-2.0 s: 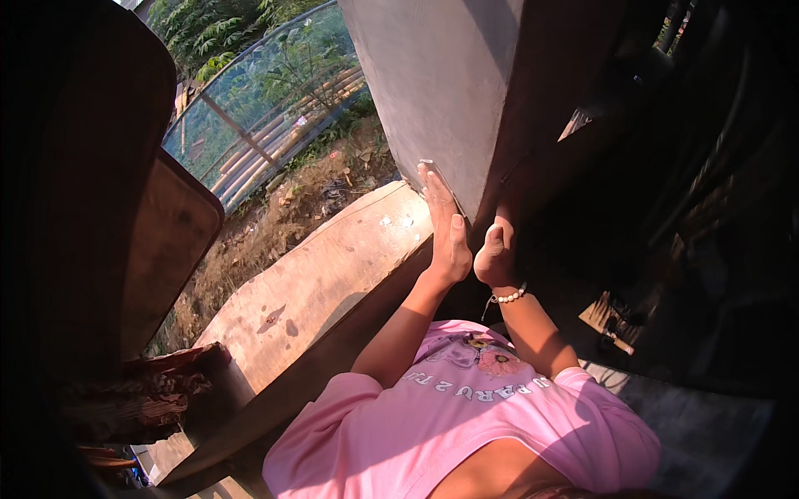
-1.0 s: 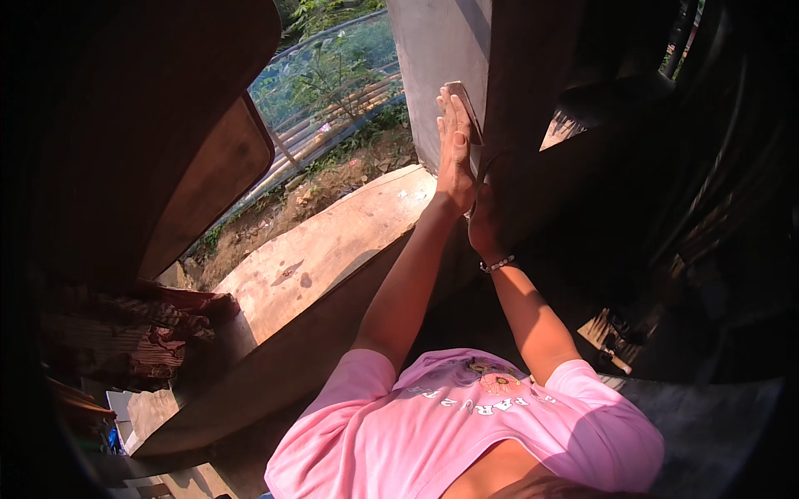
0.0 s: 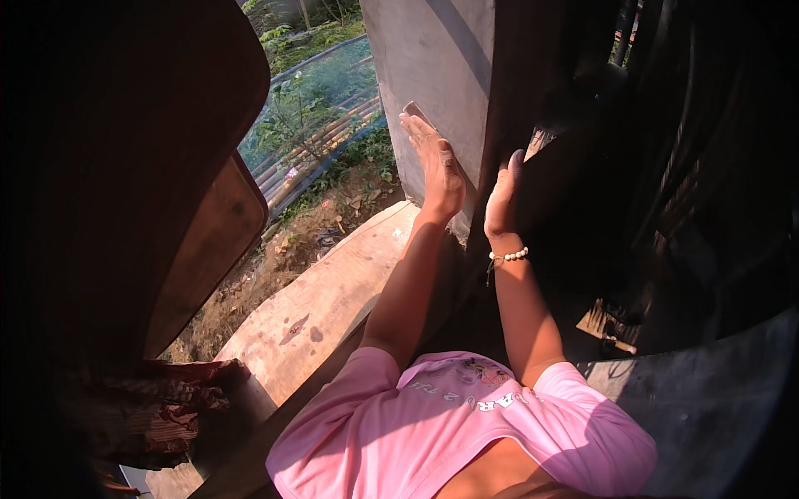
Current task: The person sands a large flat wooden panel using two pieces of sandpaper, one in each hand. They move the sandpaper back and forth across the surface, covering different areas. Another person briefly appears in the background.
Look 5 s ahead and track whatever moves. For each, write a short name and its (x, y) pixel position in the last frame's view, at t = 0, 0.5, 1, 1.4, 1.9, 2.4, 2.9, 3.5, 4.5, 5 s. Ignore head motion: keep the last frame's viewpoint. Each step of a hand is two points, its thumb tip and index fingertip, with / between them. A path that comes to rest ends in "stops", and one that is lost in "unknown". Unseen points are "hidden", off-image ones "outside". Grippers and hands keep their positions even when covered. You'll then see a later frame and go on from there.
folded brown sandpaper piece: (422, 120) (459, 163) (431, 164) (401, 152) (426, 169) (456, 195) (455, 166) (396, 109) (448, 142) (475, 146)
left hand: (449, 147)/(415, 117) (461, 199)/(440, 162) (442, 173)/(417, 155) (419, 166)/(399, 159) (435, 177)/(413, 164) (456, 193)/(438, 181) (452, 164)/(427, 143) (426, 130)/(399, 114) (459, 155)/(431, 125) (481, 174)/(455, 119)
right hand: (511, 168)/(499, 157) (504, 193)/(492, 179) (521, 174)/(509, 167) (510, 177)/(517, 162) (506, 193)/(511, 174) (509, 185)/(501, 174) (516, 177)/(500, 168) (495, 152)/(489, 152) (514, 152)/(514, 142) (530, 154)/(509, 142)

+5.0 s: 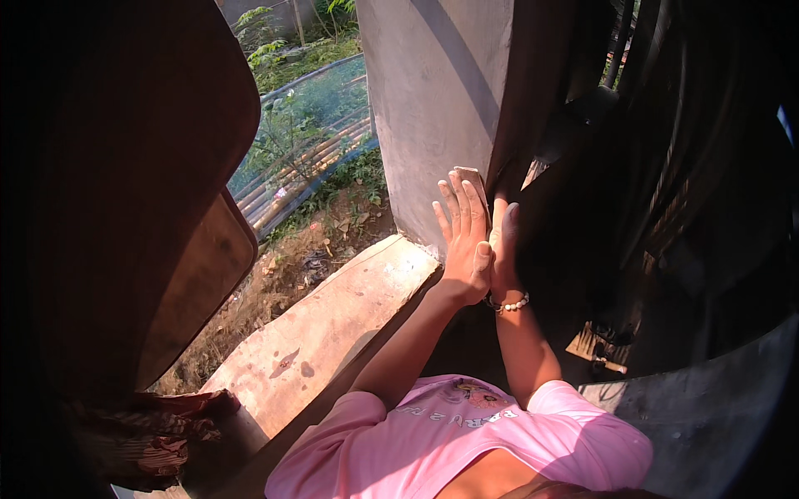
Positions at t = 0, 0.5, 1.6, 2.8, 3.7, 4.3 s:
folded brown sandpaper piece: (473, 188) (441, 150) (445, 116) (480, 77) (456, 159) (390, 112)
folded brown sandpaper piece: hidden (495, 171) hidden (507, 86) (492, 156) hidden
left hand: (480, 220)/(453, 157) (464, 200)/(427, 140) (475, 150)/(421, 96) (487, 120)/(451, 54) (470, 176)/(441, 128) (419, 148)/(395, 118)
right hand: (528, 193)/(504, 177) (517, 188)/(500, 169) (536, 139)/(535, 105) (515, 98)/(537, 55) (479, 202)/(502, 147) (510, 181)/(520, 142)

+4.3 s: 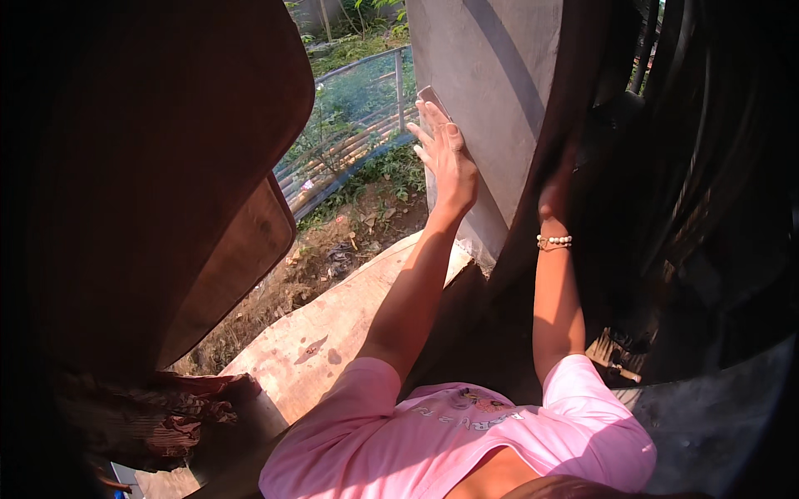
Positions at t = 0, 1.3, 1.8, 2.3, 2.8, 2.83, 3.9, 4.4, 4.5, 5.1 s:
folded brown sandpaper piece: (433, 104) (454, 86) (440, 57) (480, 130) (475, 122) (457, 105) (481, 154) (465, 86) (440, 50) (508, 131)
folded brown sandpaper piece: hidden hidden (534, 149) hidden hidden hidden hidden (552, 137) (545, 153) hidden
left hand: (461, 139)/(437, 110) (486, 124)/(446, 80) (478, 118)/(442, 75) (491, 148)/(460, 105) (501, 155)/(462, 108) (488, 141)/(450, 99) (500, 169)/(463, 126) (500, 135)/(460, 87) (485, 113)/(445, 70) (515, 160)/(488, 106)
right hand: (543, 175)/(553, 139) (545, 146)/(560, 106) (517, 175)/(550, 131) (546, 147)/(553, 117) (548, 160)/(567, 126) (540, 174)/(560, 137) (572, 143)/(571, 111) (561, 161)/(578, 125) (547, 176)/(565, 133) (573, 117)/(584, 96)

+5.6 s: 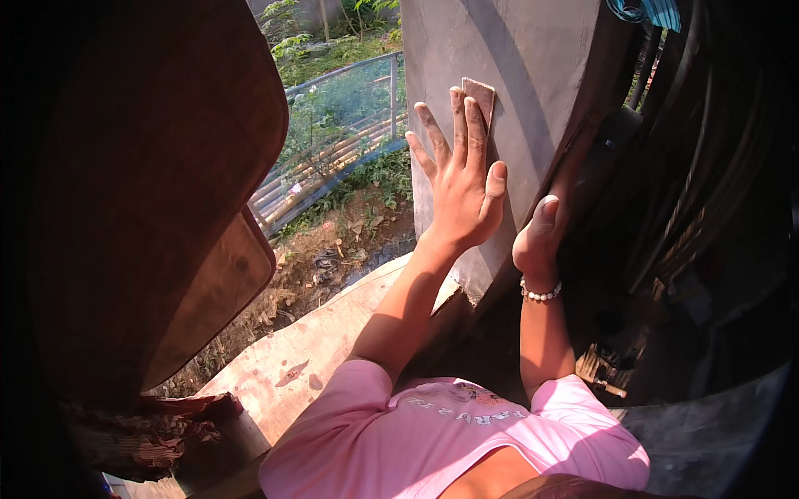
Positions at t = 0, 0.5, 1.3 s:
folded brown sandpaper piece: (479, 104) (437, 42) (447, 6)
left hand: (502, 144)/(465, 77) (476, 104)/(434, 50) (499, 87)/(445, 20)
right hand: (540, 198)/(556, 153) (517, 223)/(565, 164) (509, 222)/(566, 170)

